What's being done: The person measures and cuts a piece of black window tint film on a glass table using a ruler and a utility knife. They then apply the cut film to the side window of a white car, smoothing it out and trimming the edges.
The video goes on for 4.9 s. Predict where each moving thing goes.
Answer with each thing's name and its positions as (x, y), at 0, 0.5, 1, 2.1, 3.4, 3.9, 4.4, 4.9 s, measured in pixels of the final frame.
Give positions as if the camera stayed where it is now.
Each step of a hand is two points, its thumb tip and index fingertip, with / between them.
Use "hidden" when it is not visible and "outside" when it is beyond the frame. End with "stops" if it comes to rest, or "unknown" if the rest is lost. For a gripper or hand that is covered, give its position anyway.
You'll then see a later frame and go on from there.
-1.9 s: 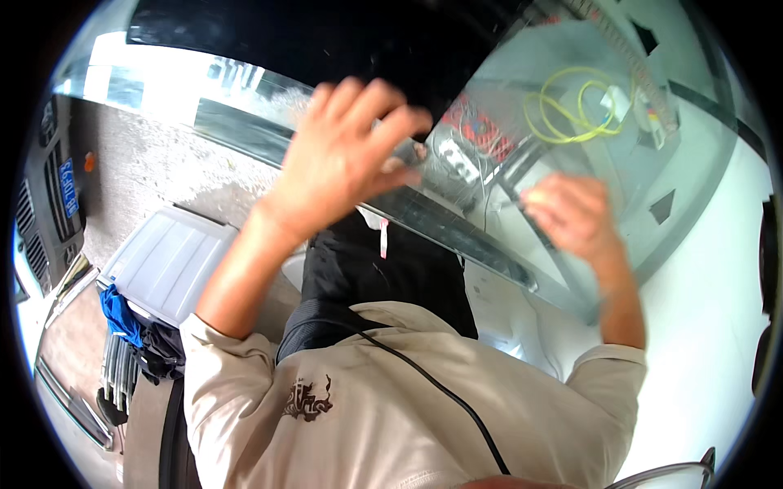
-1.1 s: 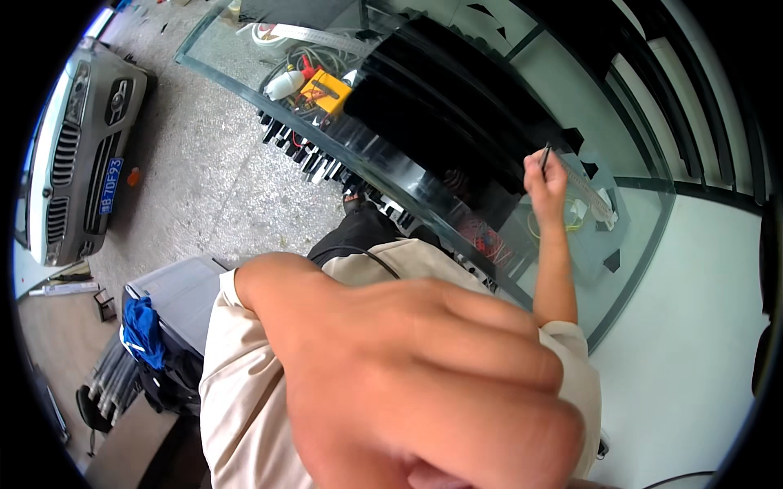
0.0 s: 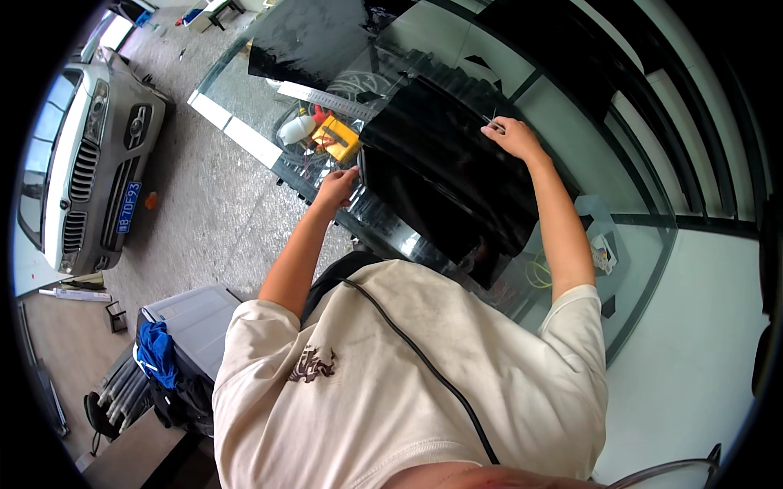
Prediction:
black window tint film sheet: (448, 177) (443, 178) (446, 178) (532, 130) (494, 315) (413, 267) (445, 249) (440, 254)
slim silver utility knife: (494, 125) (466, 137) (454, 130) hidden hidden (560, 382) (554, 335) (536, 323)
left hand: (356, 167)/(355, 176) (365, 172)/(349, 163) (387, 110)/(379, 114) (366, 154)/(340, 146) (295, 114)/(306, 113) (281, 122)/(289, 122) (302, 123)/(301, 127) (291, 137)/(280, 132)
right hand: (484, 130)/(492, 130) (458, 142)/(473, 141) (446, 134)/(455, 129) unknown

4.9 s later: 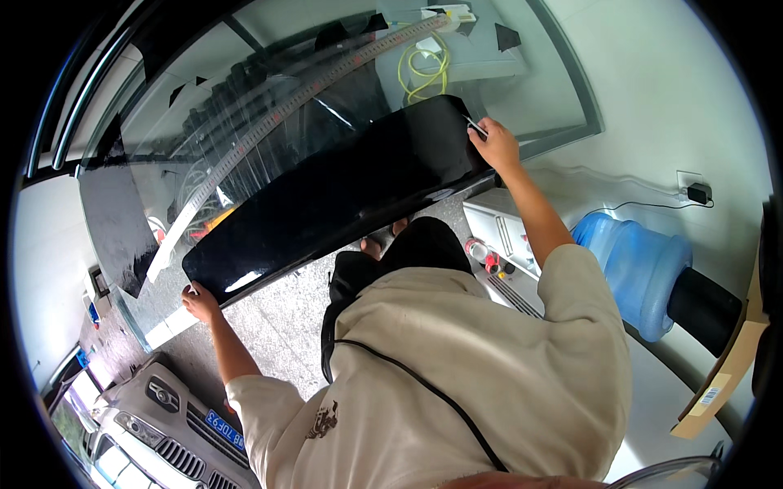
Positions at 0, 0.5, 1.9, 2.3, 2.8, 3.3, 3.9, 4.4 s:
black window tint film sheet: (343, 196) (356, 184) (420, 144) stops
slim silver utility knife: (477, 128) (476, 133) (485, 115) (484, 114) (481, 115) (480, 116) (481, 121) (483, 122)
left hand: (193, 280)/(187, 287) (273, 220)/(269, 207) (434, 130)/(450, 116) stops
right hand: (471, 129)/(482, 126) (476, 138)/(475, 122) (490, 122)/(492, 112) (489, 119)/(494, 113) (485, 120)/(492, 114) (487, 121)/(492, 116) (488, 125)/(494, 122) (489, 127)/(495, 124)

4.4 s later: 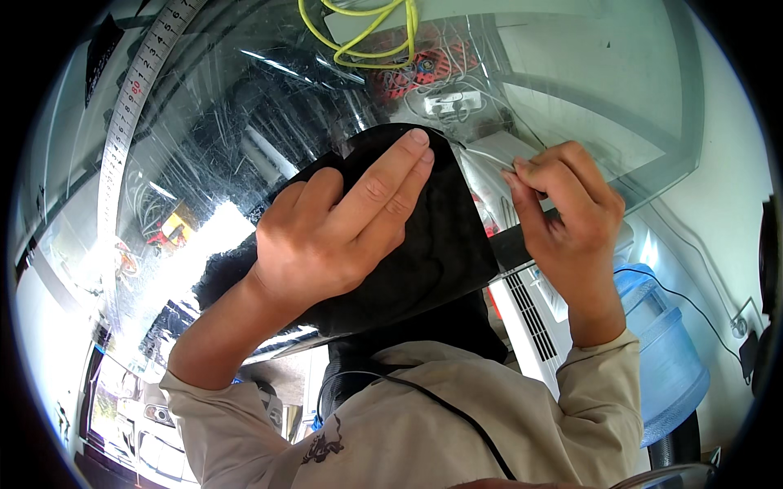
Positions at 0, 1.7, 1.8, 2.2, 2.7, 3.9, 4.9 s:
slim silver utility knife: (499, 163) (309, 394) (280, 392) (188, 385) (153, 359) (116, 331) (152, 361)
long steel ruler: (136, 88) (136, 88) (136, 88) (136, 88) (136, 88) (144, 213) (190, 302)
left hand: (366, 192)/(415, 156) (336, 407)/(327, 390) (313, 407)/(307, 393) (193, 394)/(190, 387) (155, 362)/(149, 362) (126, 334)/(111, 330) (154, 352)/(138, 348)
right hand: (514, 175)/(532, 183) (303, 413)/(288, 402) (285, 414)/(267, 401) (192, 380)/(177, 379) (190, 362)/(173, 359) (119, 252)/(95, 236) (201, 306)/(170, 293)

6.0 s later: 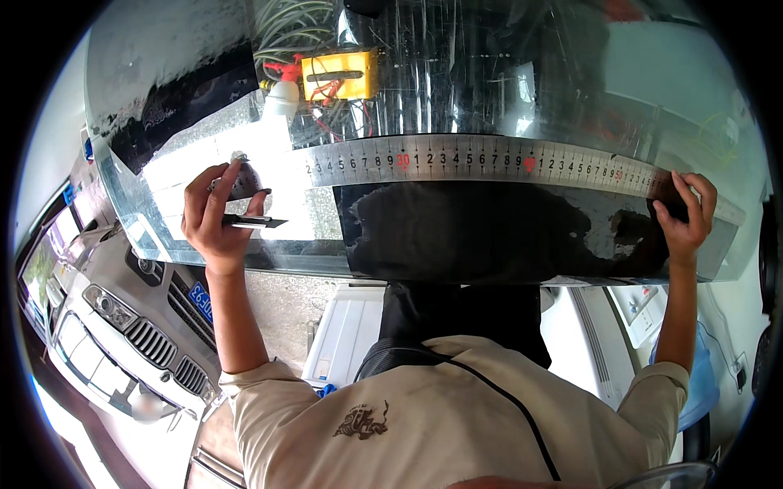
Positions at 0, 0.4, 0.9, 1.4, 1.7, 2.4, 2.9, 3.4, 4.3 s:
slim silver utility knife: (247, 221) (244, 223) (239, 222) (252, 221) (249, 226) (707, 282) (430, 119) (405, 129) (525, 140)
left hand: (263, 188)/(236, 162) (258, 190)/(235, 162) (254, 190)/(229, 164) (265, 187)/(238, 162) (260, 191)/(232, 167) (512, 274)/(513, 212) (491, 252)/(490, 187) (489, 258)/(482, 200) (480, 265)/(489, 182)
right hand: (655, 197)/(675, 173) (656, 195)/(678, 173) (654, 192)/(674, 171) (664, 195)/(679, 173) (664, 195)/(681, 174) (699, 302)/(638, 290) (470, 129)/(478, 118) (452, 143)/(459, 128) (568, 151)/(576, 145)

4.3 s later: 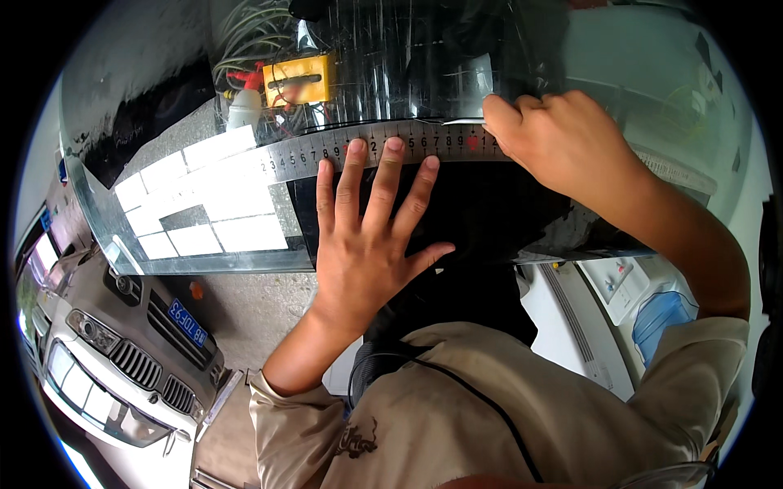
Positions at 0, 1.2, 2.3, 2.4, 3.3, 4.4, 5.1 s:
slim silver utility knife: (471, 121) (548, 118) (602, 150) (597, 172) (579, 192) (573, 187) (576, 183)
long steel ruler: (472, 143) (463, 119) (463, 112) (474, 88) (487, 21) stops
left hand: (438, 248)/(435, 163) (257, 163)/(244, 116) (216, 166)/(175, 145) (206, 144)/(160, 102) (342, 137)/(354, 75) (391, 75)/(395, 58) (393, 96)/(389, 68)
right hand: (515, 128)/(522, 120) (546, 145)/(556, 102) (584, 138)/(604, 112) (586, 145)/(601, 128) (574, 158)/(571, 139) (574, 158)/(566, 133) (578, 156)/(567, 132)

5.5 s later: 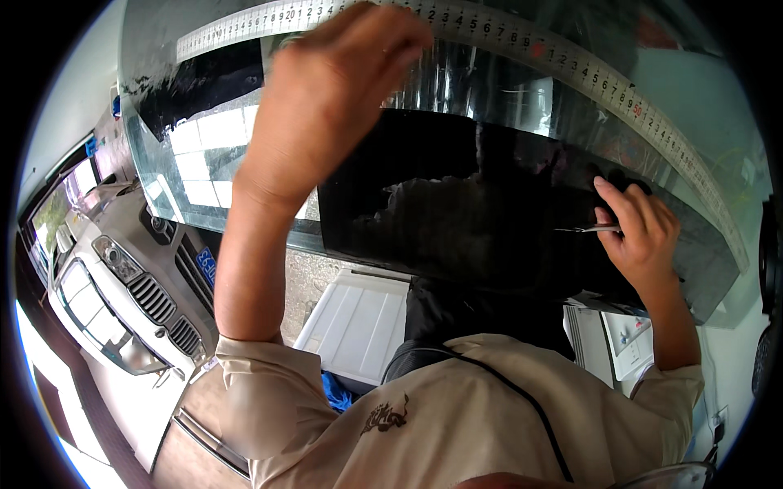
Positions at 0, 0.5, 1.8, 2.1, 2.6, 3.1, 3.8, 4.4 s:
slim silver utility knife: (599, 229) (547, 202) (654, 174) (658, 124) (677, 130) (713, 166) (635, 221) (638, 240)
long steel ruler: (532, 48) (532, 48) (532, 48) (532, 48) (560, 53) (518, 48) (467, 161) (461, 153)
left hand: (408, 56)/(416, 41) (349, 155)/(326, 107) (398, 237)/(388, 221) (337, 128)/(324, 105) (338, 21)/outside (323, 53)/outside (266, 179)/(248, 124) (245, 155)/(229, 125)
right hand: (606, 205)/(599, 180) (544, 202)/(552, 145) (659, 214)/(652, 198) (649, 150)/(675, 133) (674, 147)/(687, 127) (701, 175)/(718, 156) (615, 212)/(643, 171) (618, 203)/(649, 178)

